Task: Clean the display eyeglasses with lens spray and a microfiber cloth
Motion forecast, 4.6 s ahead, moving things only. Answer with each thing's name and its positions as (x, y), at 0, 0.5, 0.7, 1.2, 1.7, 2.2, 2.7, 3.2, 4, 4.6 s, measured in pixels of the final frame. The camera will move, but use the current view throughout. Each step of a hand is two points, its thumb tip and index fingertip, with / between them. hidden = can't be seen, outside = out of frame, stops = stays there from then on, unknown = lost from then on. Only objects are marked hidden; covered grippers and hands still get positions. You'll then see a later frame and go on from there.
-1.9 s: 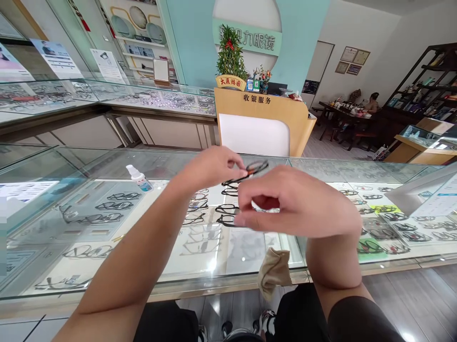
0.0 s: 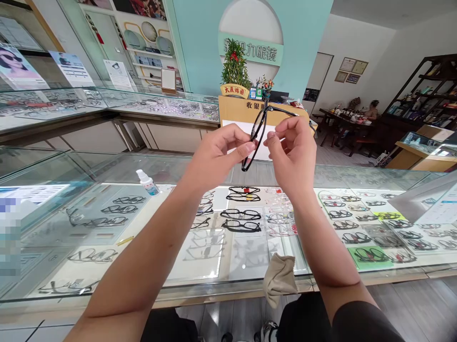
black eyeglasses with orange tag: (257, 133) (240, 127) (221, 114) (249, 134) (266, 125) (272, 130) (267, 175) (247, 189) (251, 182) (257, 178)
small white spray bottle: (147, 182) (147, 182) (147, 182) (147, 182) (147, 182) (143, 190) (209, 187) (218, 191) (229, 198) (190, 173)
left hand: (261, 145)/(248, 151) (248, 128)/(235, 137) (232, 119)/(222, 129) (257, 144)/(240, 144) (156, 172)/(122, 160) (162, 186)/(150, 183) (200, 149)/(218, 176) (217, 167)/(224, 191) (232, 177)/(234, 200) (192, 158)/(199, 172)
right hand: (268, 130)/(268, 119) (278, 137)/(273, 133) (274, 143)/(273, 150) (240, 157)/(235, 146) (257, 145)/(248, 132) (267, 158)/(252, 142) (262, 183)/(257, 182) (246, 195)/(237, 197) (251, 189)/(240, 189) (258, 183)/(246, 181)

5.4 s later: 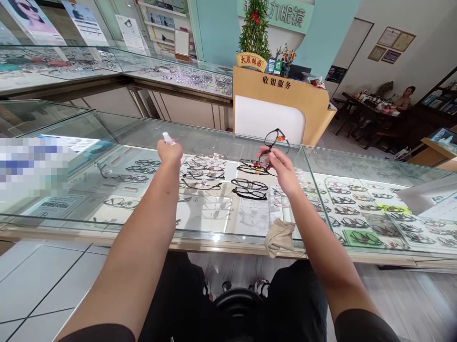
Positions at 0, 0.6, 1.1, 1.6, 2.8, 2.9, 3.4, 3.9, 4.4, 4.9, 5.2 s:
black eyeglasses with orange tag: (270, 149) (282, 143) (279, 143) (280, 143) (297, 137) (296, 138) (283, 138) (298, 138) (263, 155) (253, 159) (254, 158)
small white spray bottle: (185, 142) (171, 146) stops
beige microfiber cloth: (279, 237) (279, 237) (281, 234) (282, 217) (282, 200) (282, 201) (281, 219) (270, 179) (242, 142) (249, 148) (252, 147)
right hand: (269, 152)/(259, 151) (282, 143)/(269, 144) (277, 143)/(267, 144) (278, 142)/(269, 144) (294, 140)/(283, 136) (292, 141)/(283, 136) (273, 150)/(271, 143) (289, 146)/(283, 137) (262, 160)/(253, 162) (253, 167)/(246, 172) (253, 167)/(250, 174)

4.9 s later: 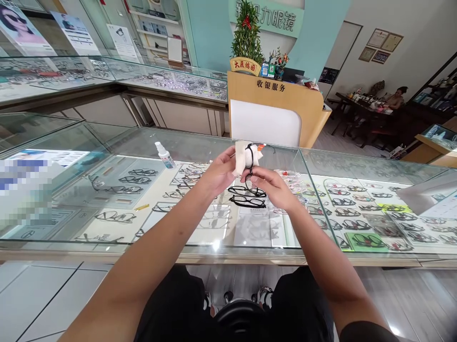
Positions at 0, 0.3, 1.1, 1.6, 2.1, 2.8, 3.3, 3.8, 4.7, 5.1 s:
black eyeglasses with orange tag: (250, 168) (251, 167) (247, 173) (251, 173) (254, 171) (253, 170) (248, 171) (253, 176) (245, 175) (273, 157)
beige microfiber cloth: (245, 157) (248, 156) (251, 167) (251, 164) (252, 160) (251, 162) (249, 163) (252, 163) (248, 166) (243, 160)
left hand: (247, 159)/(249, 150) (248, 158)/(250, 152) (249, 157)/(246, 168) (255, 169)/(250, 166) (251, 163)/(247, 168) (246, 157)/(242, 168) (252, 160)/(246, 169) (257, 168)/(250, 166) (243, 154)/(241, 171) (235, 148)/(238, 162)
right hand: (250, 176)/(243, 182) (249, 176)/(247, 184) (246, 180)/(242, 190) (251, 174)/(244, 187) (255, 171)/(247, 184) (256, 173)/(248, 183) (249, 177)/(241, 187) (255, 174)/(249, 186) (247, 180)/(237, 187) (275, 160)/(260, 165)

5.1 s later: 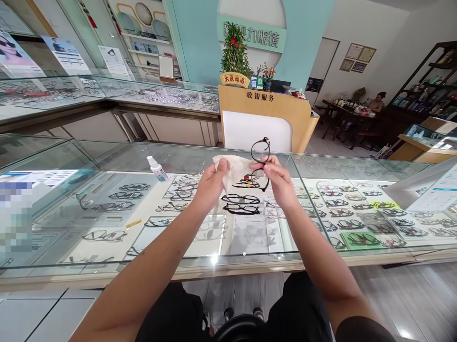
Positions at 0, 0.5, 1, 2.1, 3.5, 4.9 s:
black eyeglasses with orange tag: (261, 164) (250, 169) (252, 168) (251, 166) (255, 168) (251, 171)
beige microfiber cloth: (234, 169) (240, 186) (246, 184) (247, 184) (251, 187) (245, 193)
left hand: (225, 158)/(230, 171) (245, 173)/(244, 187) (253, 180)/(249, 181) (252, 182)/(250, 179) (255, 183)/(253, 183) (244, 171)/(242, 186)
right hand: (264, 167)/(250, 172) (251, 173)/(237, 178) (251, 172)/(237, 177) (258, 167)/(241, 178) (257, 167)/(243, 172) (250, 173)/(243, 185)

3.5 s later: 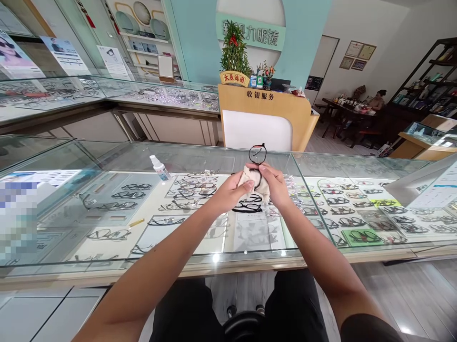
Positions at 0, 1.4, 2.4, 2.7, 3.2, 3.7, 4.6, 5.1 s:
black eyeglasses with orange tag: (257, 166) (254, 169) (279, 153) (276, 154) (272, 157) (260, 166) (243, 147) (253, 81)
beige microfiber cloth: (253, 184) (248, 191) (252, 217) (260, 239) (276, 247) (264, 240) stops
left hand: (257, 180)/(255, 181) (247, 169)/(244, 184) (260, 195)/(253, 210) (279, 225)/(271, 232) (284, 260)/(280, 251) (248, 176)/(235, 151) (236, 154)/(218, 139) (244, 93)/(213, 65)
right hand: (259, 165)/(245, 170) (253, 171)/(245, 183) (284, 154)/(271, 157) (281, 155)/(269, 160) (276, 157)/(265, 164) (266, 168)/(259, 178) (253, 163)/(269, 144) (265, 97)/(291, 91)

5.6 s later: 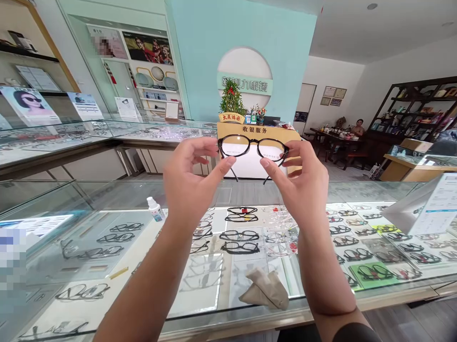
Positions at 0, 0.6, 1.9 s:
right hand: (263, 160)/(280, 146) (256, 160)/(275, 150) (258, 165)/(271, 153)

